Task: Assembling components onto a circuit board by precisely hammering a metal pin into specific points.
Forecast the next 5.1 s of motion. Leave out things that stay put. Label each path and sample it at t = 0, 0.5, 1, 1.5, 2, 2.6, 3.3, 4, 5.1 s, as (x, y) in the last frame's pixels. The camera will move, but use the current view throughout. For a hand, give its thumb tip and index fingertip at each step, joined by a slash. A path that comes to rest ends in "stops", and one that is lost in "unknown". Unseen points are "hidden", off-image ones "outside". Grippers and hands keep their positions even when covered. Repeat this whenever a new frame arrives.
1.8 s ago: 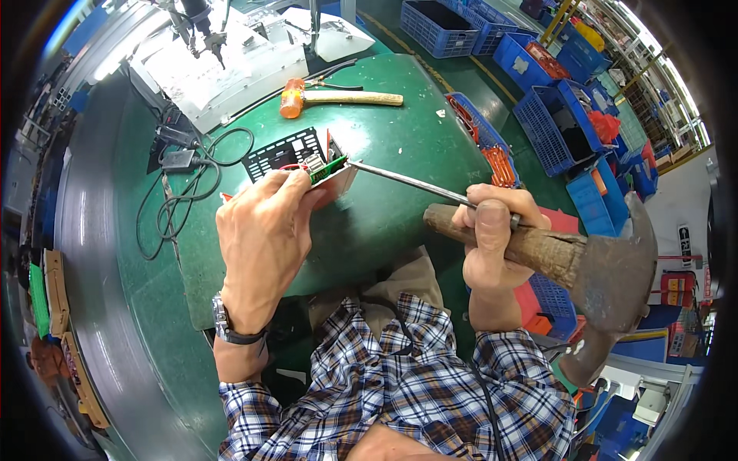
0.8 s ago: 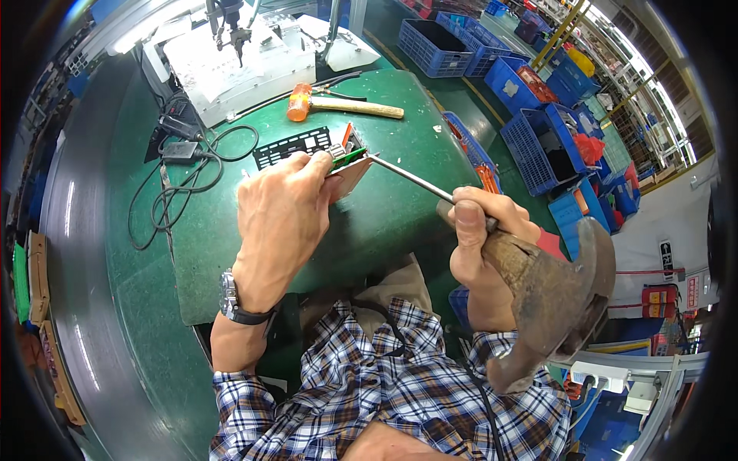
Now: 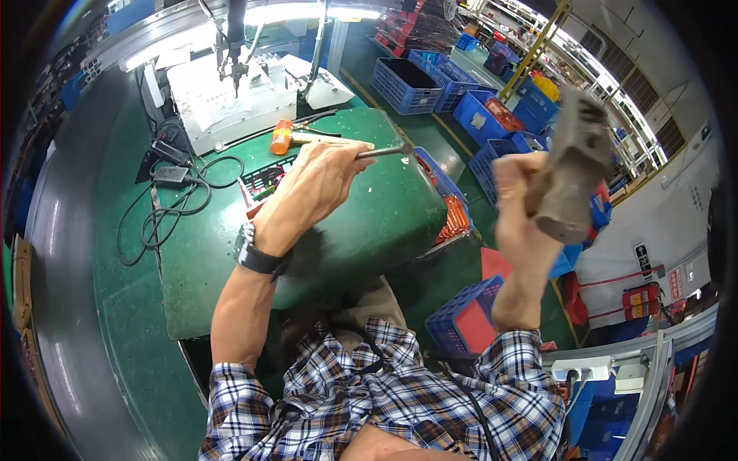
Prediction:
claw hammer with wooden handle: (559, 179) (598, 96) (682, 128) (515, 127) (444, 81) (460, 152) (485, 174) (569, 261) (501, 237)
long metal pin (chisel rod): (363, 154) (354, 130) (369, 120) (372, 116) (347, 105) (371, 170) (389, 190) (451, 204) (396, 196)
orange casing with circuit board and black grille: (277, 184) (277, 184) (277, 184) (277, 184) (277, 184) (283, 183) (295, 201) (298, 191) (303, 184)
left hand: (364, 165)/(364, 159) (363, 149)/(349, 154) (360, 140)/(351, 145) (363, 137)/(354, 138) (346, 133)/(337, 130) (307, 195)/(307, 182) (321, 227)/(318, 212) (313, 219)/(310, 215) (310, 209)/(296, 206)
right hand: (506, 160)/(511, 160) (565, 99)/(562, 101) (593, 83)/(593, 82) (571, 77)/(571, 85) (484, 102)/(499, 115) (392, 161)/(394, 161) (404, 178)/(407, 178) (506, 204)/(497, 200) (428, 202)/(424, 199)

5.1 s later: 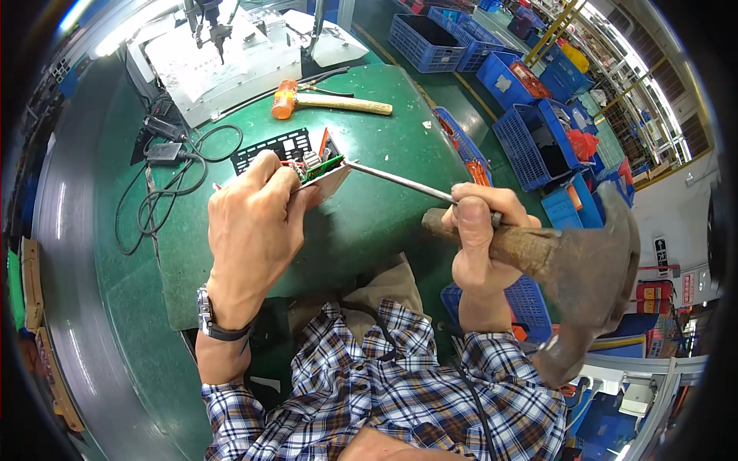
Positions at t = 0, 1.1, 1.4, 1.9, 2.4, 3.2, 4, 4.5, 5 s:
claw hammer with wooden handle: (548, 256) (565, 76) (465, 81) (569, 55) (516, 128) (502, 125) (541, 269) (543, 281) (513, 298)
long metal pin (chisel rod): (417, 187) (375, 116) (362, 105) (360, 87) (386, 153) (386, 180) (435, 200) (428, 213) (404, 205)
orange casing with circuit board and black grille: (297, 167) (240, 181) (240, 181) (240, 181) (264, 177) (287, 197) (281, 176) (292, 182) (285, 173)
left hand: (309, 195)/(290, 193) (361, 126)/(358, 131) (357, 124)/(356, 130) (346, 111)/(343, 120) (299, 185)/(297, 160) (318, 235)/(313, 218) (299, 198)/(285, 198) (306, 214)/(296, 212) (298, 206)/(287, 198)
right hand: (461, 200)/(454, 191) (543, 93)/(550, 99) (512, 96)/(524, 97) (515, 71)/(515, 66) (413, 144)/(414, 140) (393, 146)/(403, 153) (494, 232)/(482, 216) (492, 245)/(479, 224) (441, 244)/(445, 221)

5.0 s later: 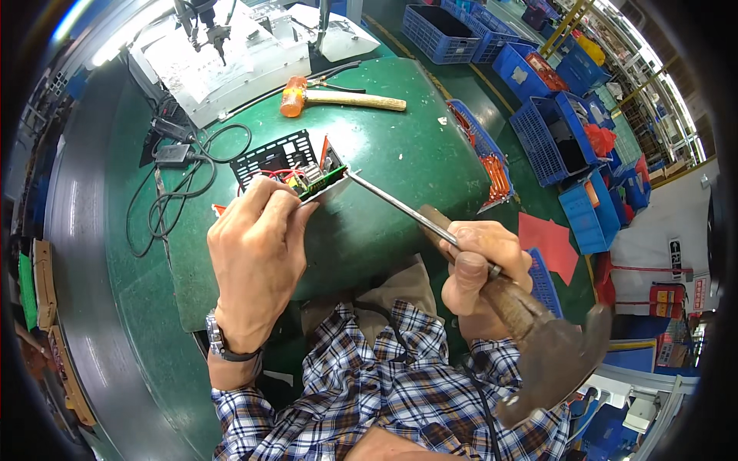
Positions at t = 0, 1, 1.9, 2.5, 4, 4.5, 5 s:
claw hammer with wooden handle: (528, 323) (498, 140) (547, 149) (551, 171) (553, 295) (547, 319) (536, 324)
long metal pin (chisel rod): (417, 218) (383, 123) (412, 164) (414, 191) (428, 217) stops
orange casing with circuit board and black grille: (292, 179) (251, 182) (293, 168) (309, 198) (296, 179) stops
left hand: (307, 213)/(294, 206) (369, 147)/(358, 141) (316, 166)/(309, 139) (326, 222)/(320, 199) (305, 214)/(291, 189) (306, 212)/(289, 191) (305, 210)/(296, 186)
right hand: (455, 262)/(462, 235) (538, 167)/(545, 155) (443, 150)/(439, 150) (428, 163)/(438, 168) (485, 252)/(476, 228) (474, 261)/(468, 232) (464, 257)/(462, 229)

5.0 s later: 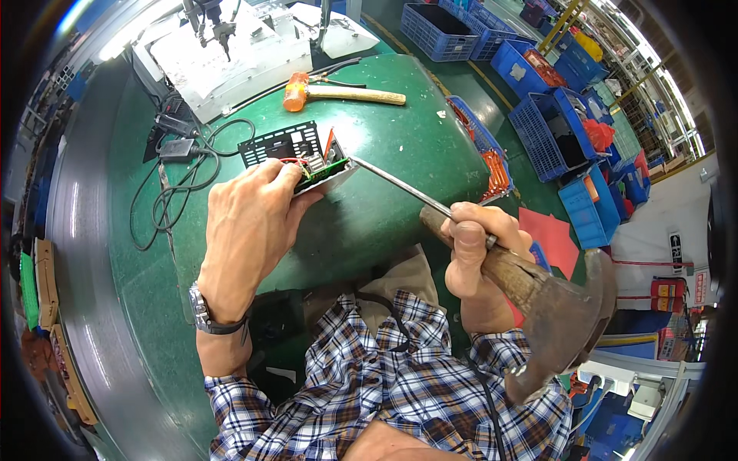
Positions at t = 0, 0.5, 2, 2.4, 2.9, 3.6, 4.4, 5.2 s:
claw hammer with wooden handle: (533, 294) (531, 306) (677, 213) (511, 112) (543, 196) (474, 89) (587, 270) (522, 327)
long metal pin (chisel rod): (420, 196) (416, 204) (385, 113) (379, 116) (415, 170) (386, 140) (454, 200) (418, 219)
orange casing with circuit board and black grille: (300, 165) (298, 167) (257, 165) (257, 165) (285, 165) (298, 174) (303, 179) (286, 180)
left hand: (307, 195)/(298, 172) (308, 195)/(296, 175) (369, 131)/(351, 132) (361, 129)/(352, 119) (313, 187)/(313, 168) (330, 203)/(328, 189) (318, 212)/(310, 198) (354, 205)/(348, 158)
right hand: (459, 229)/(457, 206) (460, 236)/(459, 212) (614, 149)/(602, 166) (444, 134)/(451, 92) (453, 176)/(450, 169) (383, 110)/(396, 113) (523, 218)/(505, 202) (443, 254)/(449, 237)

